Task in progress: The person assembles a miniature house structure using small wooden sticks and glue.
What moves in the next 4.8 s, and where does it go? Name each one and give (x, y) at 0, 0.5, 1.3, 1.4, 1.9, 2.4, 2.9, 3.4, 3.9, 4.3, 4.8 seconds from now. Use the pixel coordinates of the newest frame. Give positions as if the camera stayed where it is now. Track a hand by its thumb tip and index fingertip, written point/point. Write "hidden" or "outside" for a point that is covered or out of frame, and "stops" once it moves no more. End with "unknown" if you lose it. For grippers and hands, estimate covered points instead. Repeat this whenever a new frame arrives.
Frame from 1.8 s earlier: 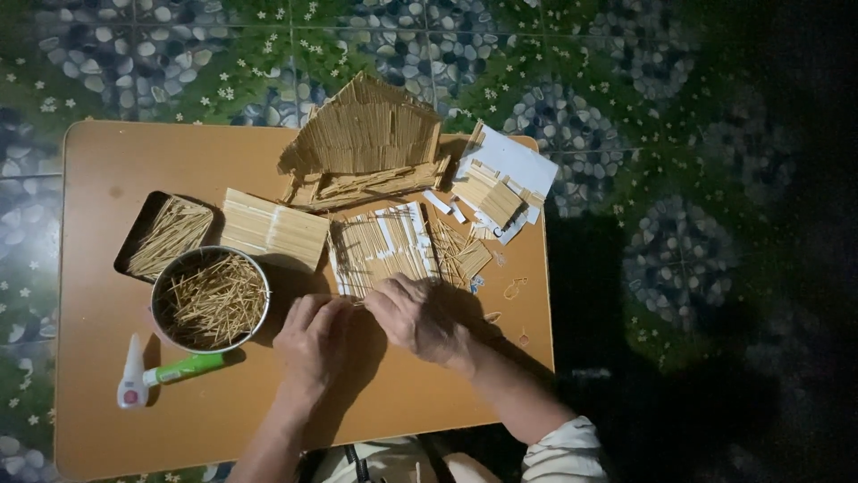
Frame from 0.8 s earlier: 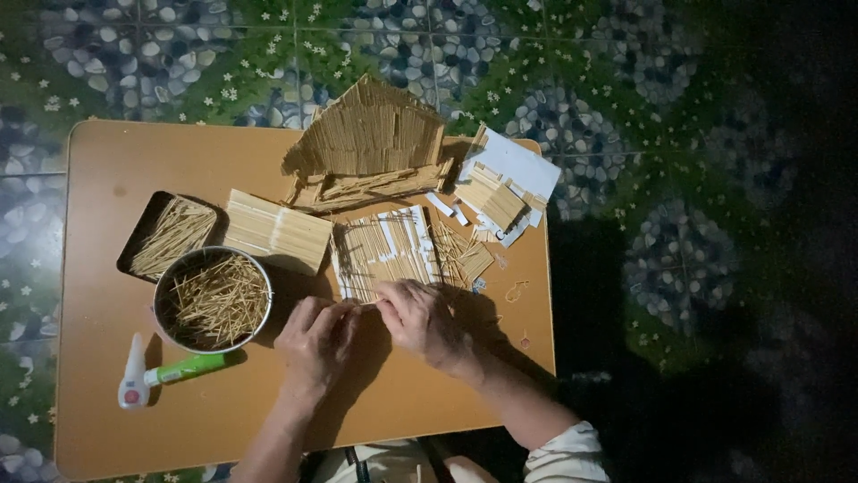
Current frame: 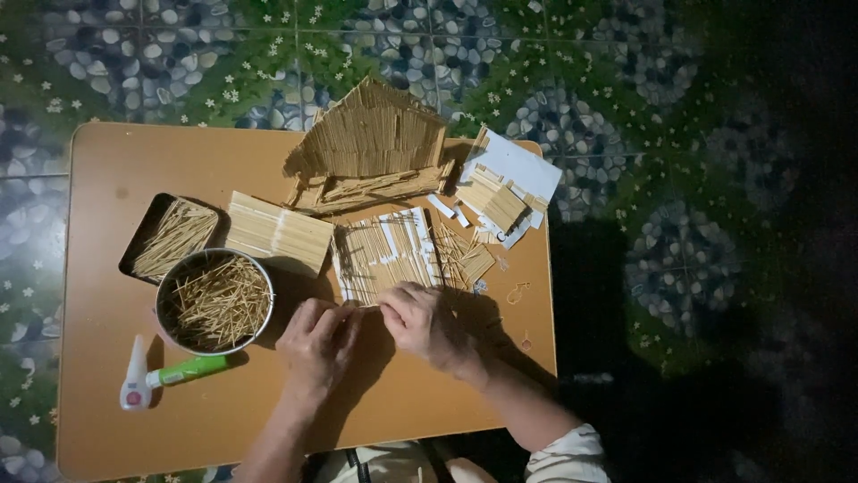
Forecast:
stick house frame on white base: (386, 256) (385, 255) (387, 256) (388, 256) (388, 259) (389, 261) (387, 258) (384, 267) (367, 329) (367, 346) (367, 318)
left hand: (354, 315)/(350, 311) (356, 315)/(351, 309) (356, 312)/(352, 308) (354, 315)/(351, 309) (365, 334)/(353, 309) (335, 334)/(339, 322) (348, 326)/(341, 312) (342, 330)/(337, 316) (316, 385)/(312, 383) (313, 404)/(307, 402) (314, 371)/(307, 366)
right hand: (388, 303)/(386, 305) (375, 300)/(373, 300) (383, 306)/(388, 317) (381, 305)/(388, 312) (374, 308)/(377, 316) (374, 305)/(379, 316) (372, 304)/(375, 315) (470, 258)/(467, 261) (447, 281)/(452, 247) (449, 252)/(448, 239) (443, 249)/(445, 250)

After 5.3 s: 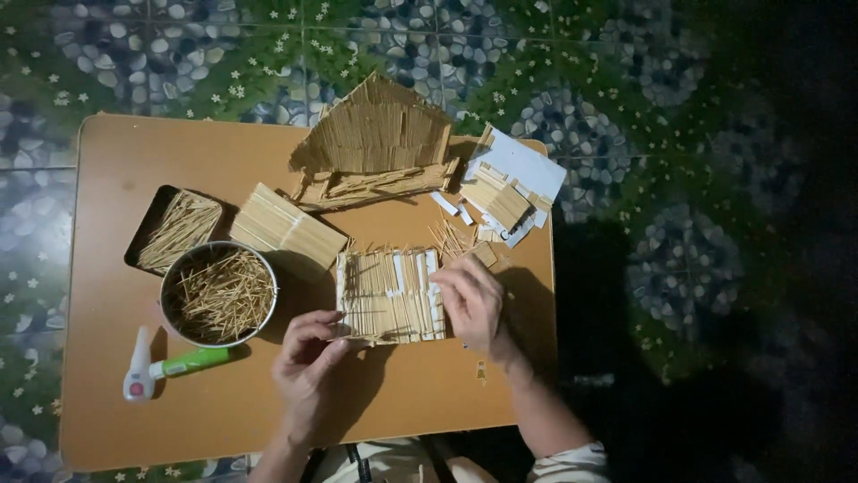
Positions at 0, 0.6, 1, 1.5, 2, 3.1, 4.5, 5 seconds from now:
stick house frame on white base: (390, 295) (392, 295) (396, 295) (401, 296) (399, 294) (401, 279) (393, 275) (394, 274)
left hand: (345, 346)/(335, 338) (353, 349)/(349, 337) (360, 351)/(356, 339) (364, 354)/(361, 342) (366, 354)/(364, 352) (380, 347)/(379, 332) (378, 343)/(382, 327) (385, 357)/(386, 326)
right hand: (441, 281)/(433, 280) (413, 331)/(404, 337) (397, 324)/(382, 332) (387, 337)/(386, 346) (387, 337)/(386, 346) (395, 329)/(388, 332) (399, 324)/(409, 337) (402, 321)/(397, 335)

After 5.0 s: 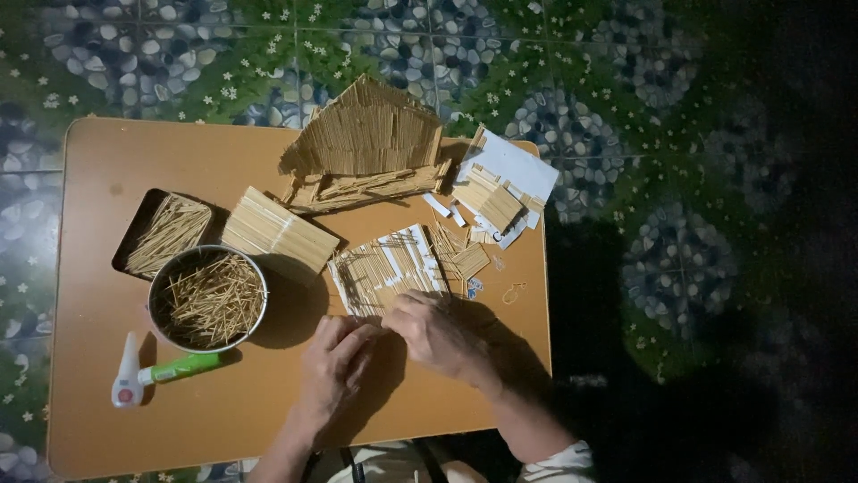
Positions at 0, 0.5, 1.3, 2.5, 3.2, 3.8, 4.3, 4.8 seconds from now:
left hand: (381, 358)/(382, 327) (376, 345)/(380, 334) (372, 347)/(382, 334) (351, 341)/(354, 333) (348, 336)/(346, 327) (329, 319)/(326, 308) (337, 323)/(327, 288) (353, 339)/(343, 302)
right hand: (397, 321)/(393, 335) (398, 323)/(401, 337) (396, 317)/(390, 324) (387, 320)/(376, 329) (388, 299)/(382, 313) (409, 294)/(408, 268) (412, 306)/(411, 259) (386, 316)/(394, 280)

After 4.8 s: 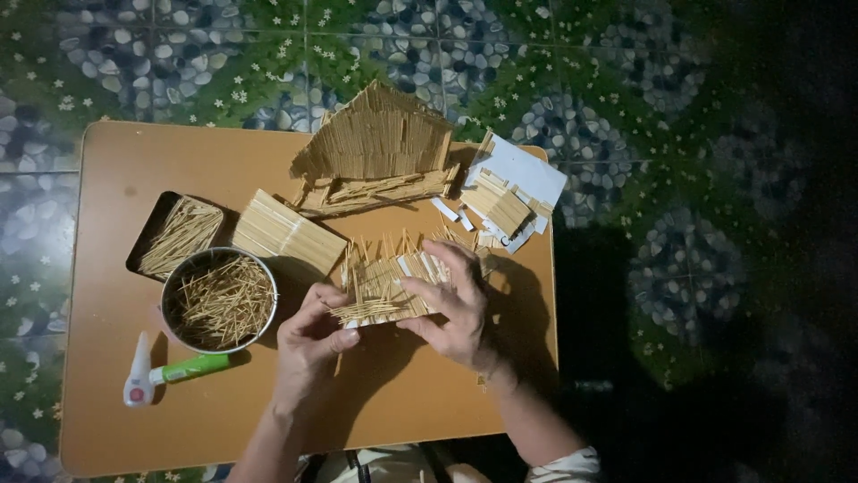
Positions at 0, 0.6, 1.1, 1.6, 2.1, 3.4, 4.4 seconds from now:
round metal bowl of toothpicks: (220, 299) (220, 299) (220, 299) (220, 299) (220, 299) (218, 300) (259, 322)
left hand: (360, 340)/(350, 303) (371, 342)/(365, 311) (377, 342)/(368, 315) (372, 339)/(369, 307) (367, 336)/(361, 307) (178, 315)/(153, 303) (215, 342)/(197, 334)
right hand: (392, 317)/(401, 282) (389, 309)/(383, 300) (388, 319)/(379, 304) (388, 312)/(384, 299) (380, 319)/(395, 287) (415, 279)/(416, 255) (434, 265)/(428, 253)

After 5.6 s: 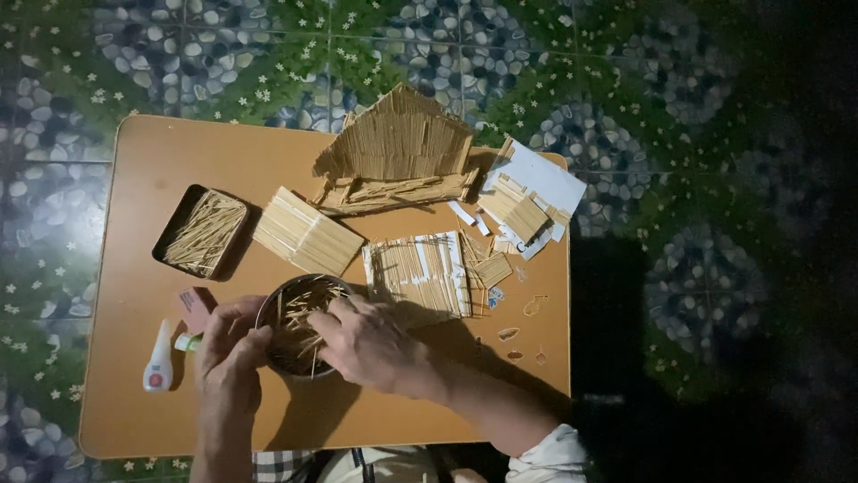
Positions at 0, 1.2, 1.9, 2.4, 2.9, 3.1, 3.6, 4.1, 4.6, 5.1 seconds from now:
stick house frame on white base: (417, 279) (417, 279) (417, 279) (417, 279) (417, 279) (417, 279) (417, 279) (434, 274) (430, 281) (428, 280)
round metal bowl of toothpicks: (308, 326) (284, 322) (253, 283) (243, 277) stops
bunch of toothpicks: hidden (300, 352) (326, 361) (326, 357) (330, 349) (327, 345) (327, 339) (335, 329) (322, 354) (322, 354)
left hand: (262, 339)/(258, 311) (232, 333)/(229, 311) (202, 300)/(197, 277) (189, 278)/(185, 263) (193, 325)/(179, 315) (259, 388)/(256, 388) (347, 398)/(365, 359) (368, 351)/(377, 343) (399, 383)/(399, 352) (403, 384)/(396, 343)
right hand: (321, 337)/(322, 325) (319, 347)/(317, 345) (335, 370)/(334, 355) (350, 370)/(362, 376) (355, 359)/(360, 367) (353, 363)/(363, 374) (432, 324)/(440, 333) (441, 315)/(437, 322) (451, 335)/(456, 339) (433, 330)/(437, 339)

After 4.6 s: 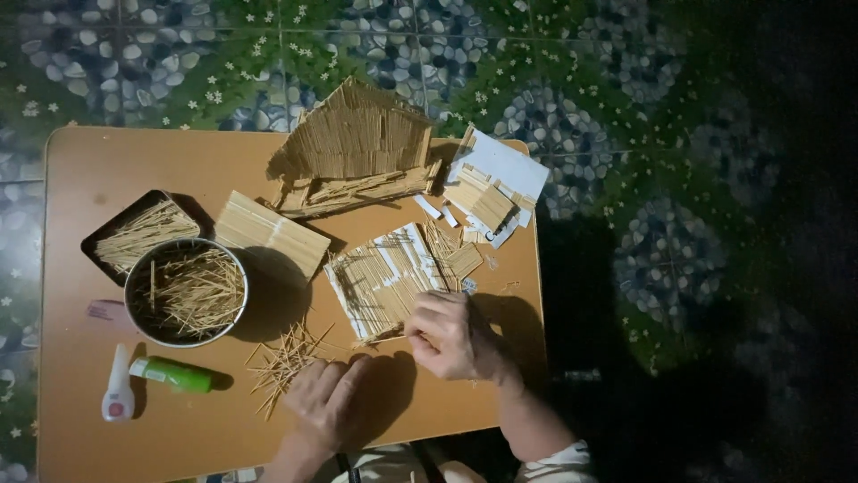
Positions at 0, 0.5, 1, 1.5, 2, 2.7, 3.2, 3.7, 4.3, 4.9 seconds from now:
left hand: (368, 386)/(365, 355) (373, 386)/(362, 346) (344, 352)/(356, 328) (351, 339)/(360, 319) (351, 342)/(357, 322) (356, 342)/(359, 322) (370, 355)/(366, 325) (354, 340)/(361, 324) (349, 336)/(340, 316) (300, 390)/(295, 358)
right hand: (416, 333)/(421, 338) (398, 330)/(402, 338) (389, 324)/(399, 338) (383, 328)/(391, 338) (382, 328)/(384, 332) (380, 328)/(390, 331) (385, 329)/(388, 331) (390, 326)/(397, 335) (379, 329)/(383, 334) (386, 318)/(381, 320)

